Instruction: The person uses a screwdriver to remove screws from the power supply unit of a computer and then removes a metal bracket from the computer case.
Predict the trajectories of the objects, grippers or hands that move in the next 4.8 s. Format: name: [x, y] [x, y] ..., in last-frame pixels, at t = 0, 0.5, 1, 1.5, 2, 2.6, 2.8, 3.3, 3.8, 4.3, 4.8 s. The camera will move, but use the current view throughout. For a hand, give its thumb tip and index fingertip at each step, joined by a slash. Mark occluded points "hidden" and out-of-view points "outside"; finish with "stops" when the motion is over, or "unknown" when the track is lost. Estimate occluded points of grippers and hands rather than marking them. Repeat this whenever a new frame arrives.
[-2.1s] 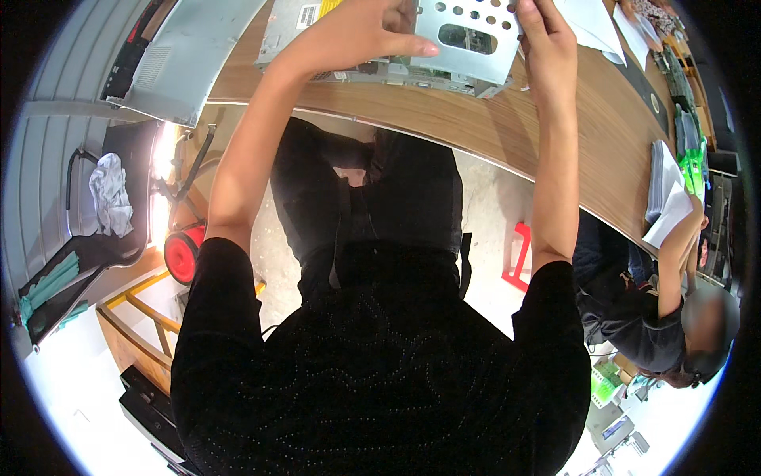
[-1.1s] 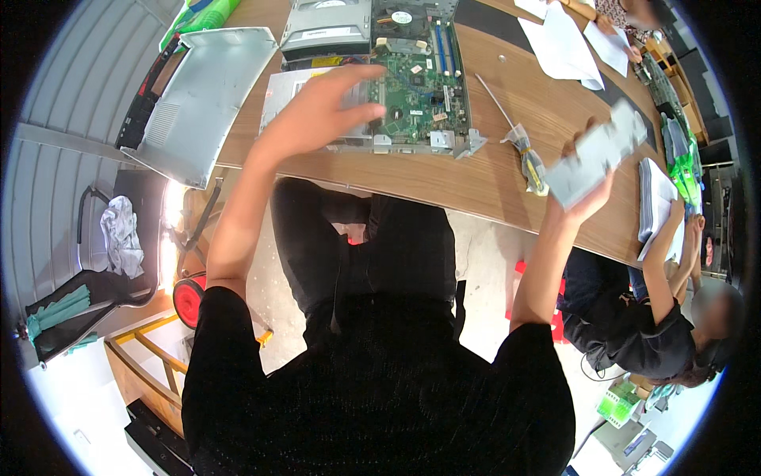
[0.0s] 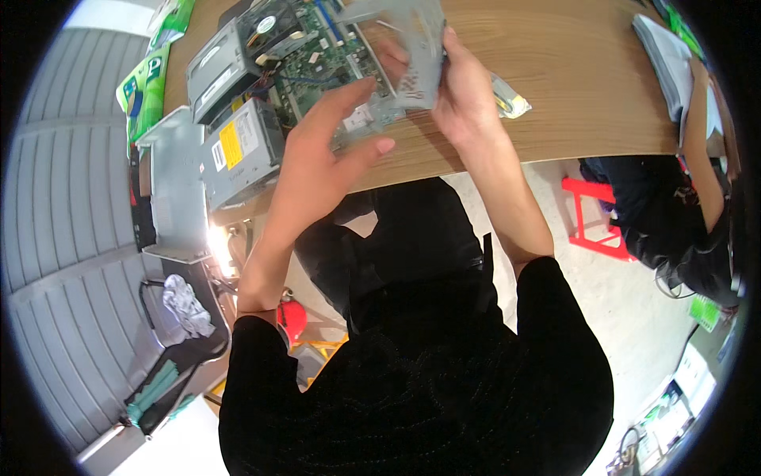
perforated metal drive bracket: [407, 48] [496, 84] [483, 163] [432, 186] [378, 217] [326, 198] [322, 193] [334, 271] [292, 200] [301, 159] [306, 162]
open desktop computer case: [291, 95] [291, 95] [284, 83] [264, 57] [182, 108] [169, 159] [171, 159] [170, 174] stops
left hand: [388, 144]/[370, 88] [384, 116]/[366, 105] [394, 109]/[376, 106] [329, 13]/[302, 30] [96, 137]/[101, 146] [107, 206]/[113, 224] [96, 235]/[102, 202] [311, 316]/[292, 249] [290, 227]/[258, 206] [298, 187]/[257, 177] [305, 197]/[264, 175]
right hand: [447, 26]/[411, 26] [552, 89]/[525, 61] [531, 115]/[500, 87] [455, 101]/[412, 84] [387, 145]/[355, 136] [350, 139]/[338, 97] [351, 135]/[345, 93] [377, 255]/[363, 182] [307, 207]/[297, 153] [317, 147]/[313, 106] [320, 154]/[316, 121]

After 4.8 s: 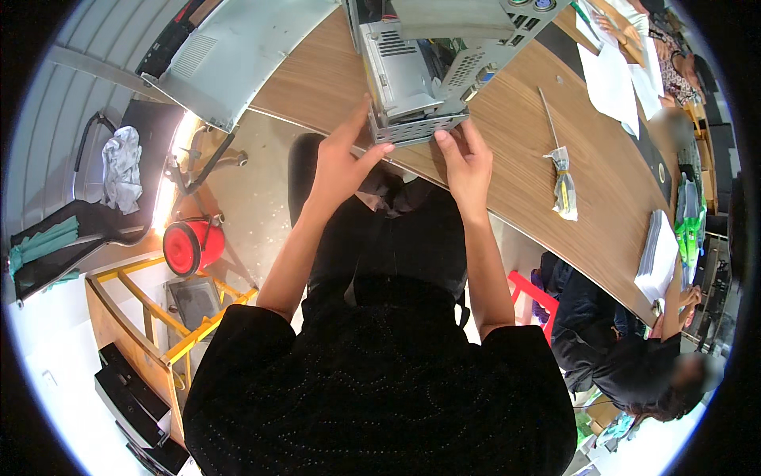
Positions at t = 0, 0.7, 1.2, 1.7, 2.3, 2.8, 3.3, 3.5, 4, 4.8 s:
perforated metal drive bracket: [419, 126] [409, 140] [449, 180] [566, 210] [574, 193] [576, 133] [539, 83] [539, 82] [560, 110] [584, 82]
open desktop computer case: [438, 42] [438, 42] [441, 15] [491, 9] [516, 21] [530, 20] [529, 39] [528, 37] [536, 46] [536, 29]
left hand: [390, 151]/[367, 102] [377, 160]/[364, 131] [372, 99]/[349, 58] [519, 136]/[477, 86] [446, 95]/[442, 80] [462, 95]/[432, 54] [466, 127]/[433, 86] [466, 128]/[432, 85] [459, 128]/[425, 82] [529, 142]/[545, 120]
right hand: [438, 132]/[452, 105] [433, 155]/[454, 126] [461, 197]/[480, 159] [581, 216]/[580, 171] [572, 214]/[571, 187] [579, 185]/[597, 153] [541, 131]/[593, 120] [548, 129]/[594, 122] [583, 149]/[618, 117] [612, 99]/[608, 71]

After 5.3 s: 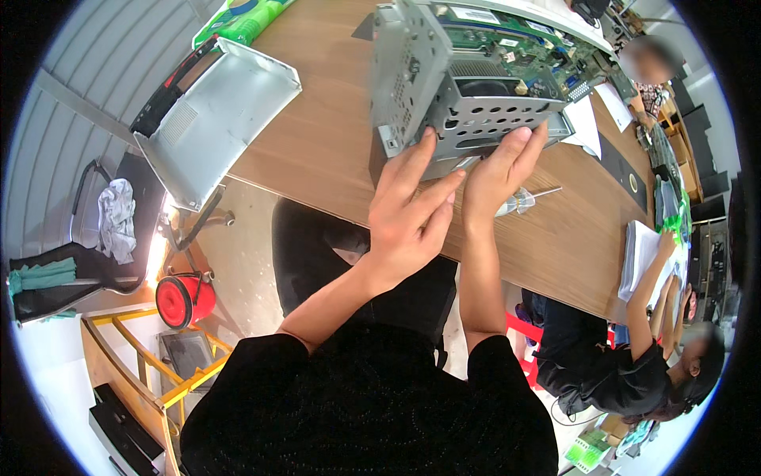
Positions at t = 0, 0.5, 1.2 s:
perforated metal drive bracket: [490, 119] [563, 197] [487, 181]
left hand: [442, 196]/[457, 173] [473, 254]/[479, 211] [451, 247]/[415, 202]
right hand: [524, 128]/[532, 108] [547, 192]/[576, 152] [519, 209]/[513, 170]

